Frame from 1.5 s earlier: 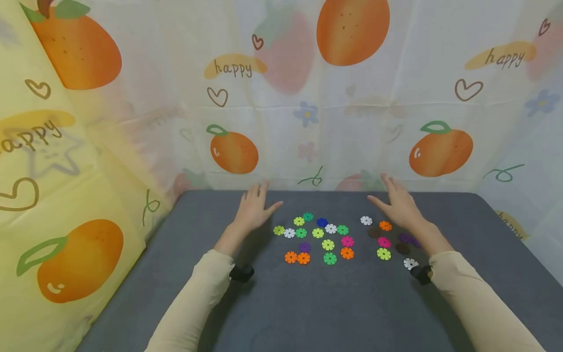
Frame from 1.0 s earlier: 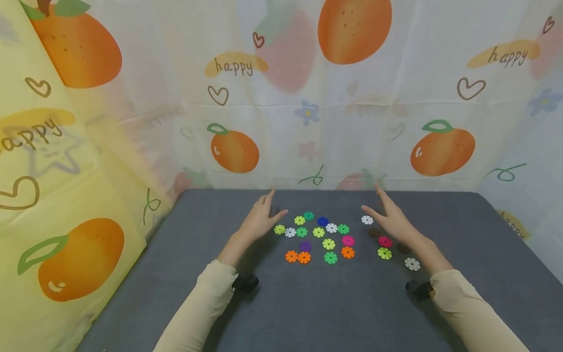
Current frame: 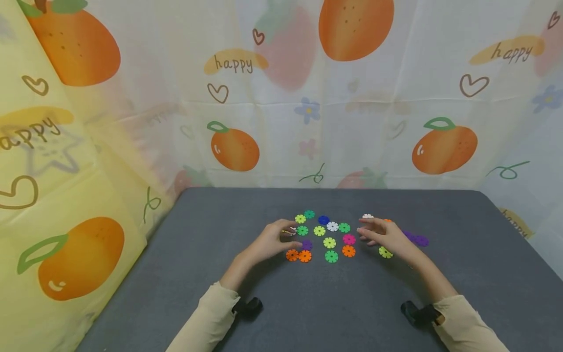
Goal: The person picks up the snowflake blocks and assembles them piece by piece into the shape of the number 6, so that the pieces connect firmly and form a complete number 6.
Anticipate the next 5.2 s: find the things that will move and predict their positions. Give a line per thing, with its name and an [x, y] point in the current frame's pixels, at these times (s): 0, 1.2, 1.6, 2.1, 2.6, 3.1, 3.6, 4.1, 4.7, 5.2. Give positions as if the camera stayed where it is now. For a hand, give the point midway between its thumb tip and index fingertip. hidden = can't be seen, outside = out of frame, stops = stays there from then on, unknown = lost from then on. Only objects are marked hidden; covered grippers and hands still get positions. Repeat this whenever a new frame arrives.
orange snowflake block: [305, 256] [305, 256] [305, 257] [305, 252] [307, 250] [308, 246] [308, 240] [313, 236] [318, 238] [318, 238]
orange snowflake block: [348, 251] [348, 251] [348, 250] [348, 250] [348, 250] [349, 251] [345, 241] [337, 237] [331, 239] [331, 238]
left hand: [295, 234] [299, 255] [299, 257] [299, 253] [302, 250] [303, 247] [304, 241] [309, 238] [313, 240] [313, 240]
right hand: [353, 225] [344, 248] [342, 248] [344, 250] [344, 251] [345, 251] [340, 240] [332, 236] [327, 241] [326, 239]

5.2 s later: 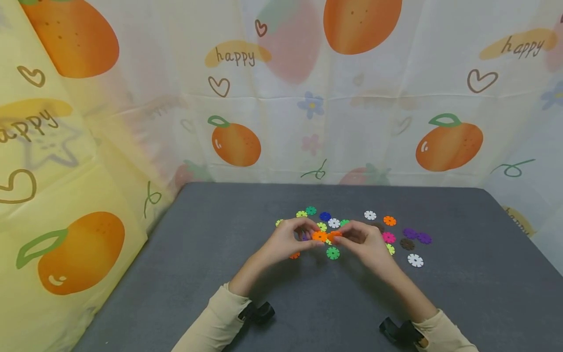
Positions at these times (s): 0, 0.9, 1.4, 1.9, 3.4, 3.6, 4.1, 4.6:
right hand: [328, 237] [330, 232] [331, 234] [330, 235] [331, 247] [330, 250] [328, 258] [330, 249]

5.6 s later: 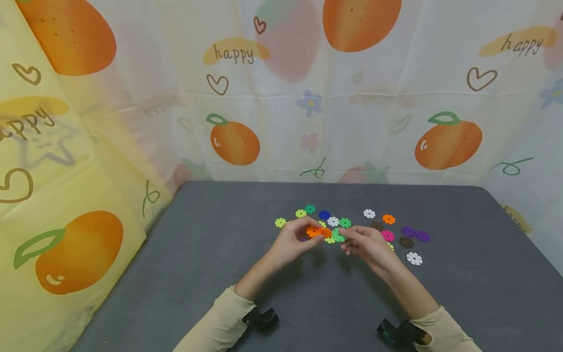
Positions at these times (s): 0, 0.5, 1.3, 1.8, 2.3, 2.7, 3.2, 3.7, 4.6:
orange snowflake block: [314, 232] [316, 236] [312, 238] [313, 237] [312, 252] [308, 250] [307, 249] [306, 249] [303, 244]
orange snowflake block: [326, 233] [326, 234] [324, 238] [324, 237] [320, 247] [315, 245] [314, 244] [314, 245] [311, 239]
green snowflake block: [339, 236] [338, 235] [336, 239] [336, 238] [332, 245] [328, 241] [325, 240] [325, 241] [321, 235]

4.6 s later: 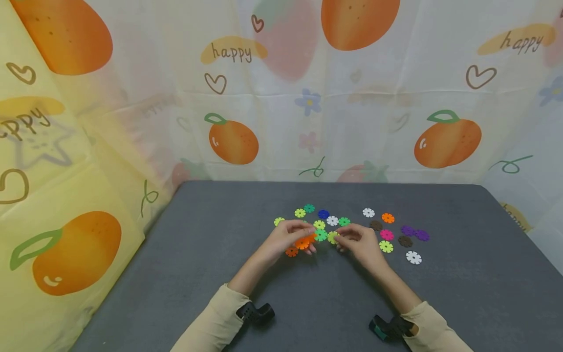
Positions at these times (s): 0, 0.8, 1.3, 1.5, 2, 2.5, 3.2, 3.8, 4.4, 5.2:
green snowflake block: [320, 235] [318, 230] [318, 230] [318, 230] [317, 229] [317, 231] [319, 236] [317, 236] [311, 239] [310, 240]
yellow-green snowflake block: [333, 238] [330, 232] [330, 232] [329, 231] [330, 229] [329, 230] [328, 233] [326, 232] [318, 235] [318, 236]
right hand: [328, 235] [327, 231] [325, 232] [325, 232] [326, 229] [325, 231] [323, 237] [320, 235] [324, 229] [343, 230]

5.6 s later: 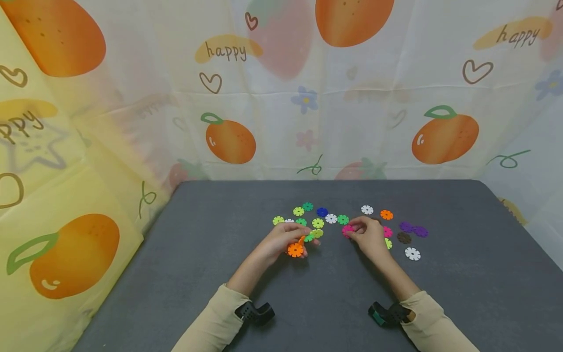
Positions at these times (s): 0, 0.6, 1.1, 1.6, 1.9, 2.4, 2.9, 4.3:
orange snowflake block: [296, 250] [298, 252] [295, 251] [294, 254] [295, 259] [295, 263] [295, 264] [290, 263]
orange snowflake block: [302, 241] [302, 242] [301, 242] [301, 246] [302, 249] [302, 253] [300, 255] [294, 253]
green snowflake block: [309, 238] [309, 238] [309, 238] [310, 242] [310, 245] [310, 248] [306, 246] [298, 245]
yellow-green snowflake block: [317, 233] [317, 232] [318, 233] [319, 237] [319, 239] [319, 244] [317, 243] [307, 238]
pink snowflake block: [348, 230] [337, 229] [333, 230] [330, 238] [329, 241] [329, 245] [326, 244] [316, 236]
left hand: [306, 231] [309, 232] [311, 234] [311, 238] [311, 240] [312, 244] [312, 239] [306, 234]
right hand: [341, 228] [330, 224] [326, 227] [321, 233] [320, 234] [319, 238] [318, 237] [336, 219]

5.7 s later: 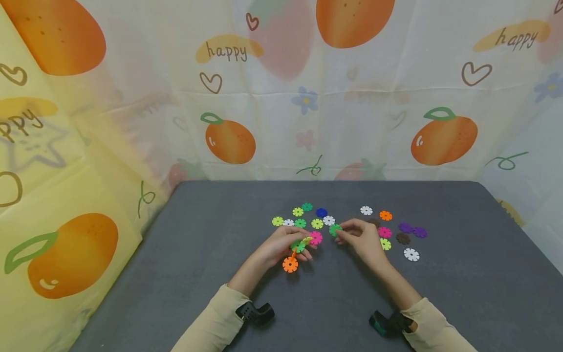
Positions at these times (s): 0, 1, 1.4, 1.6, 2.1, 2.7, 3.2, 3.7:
orange snowflake block: [290, 265] [291, 264] [292, 269] [295, 270] [300, 280] stops
orange snowflake block: [294, 255] [295, 254] [296, 258] [297, 260] [299, 269] stops
green snowflake block: [298, 246] [299, 245] [299, 250] [299, 250] [298, 258] stops
green snowflake block: [335, 230] [325, 238] [323, 239] [323, 237] [321, 240] stops
right hand: [331, 230] [320, 239] [318, 243] [317, 241] [316, 240] [323, 230] [327, 221] [325, 223]

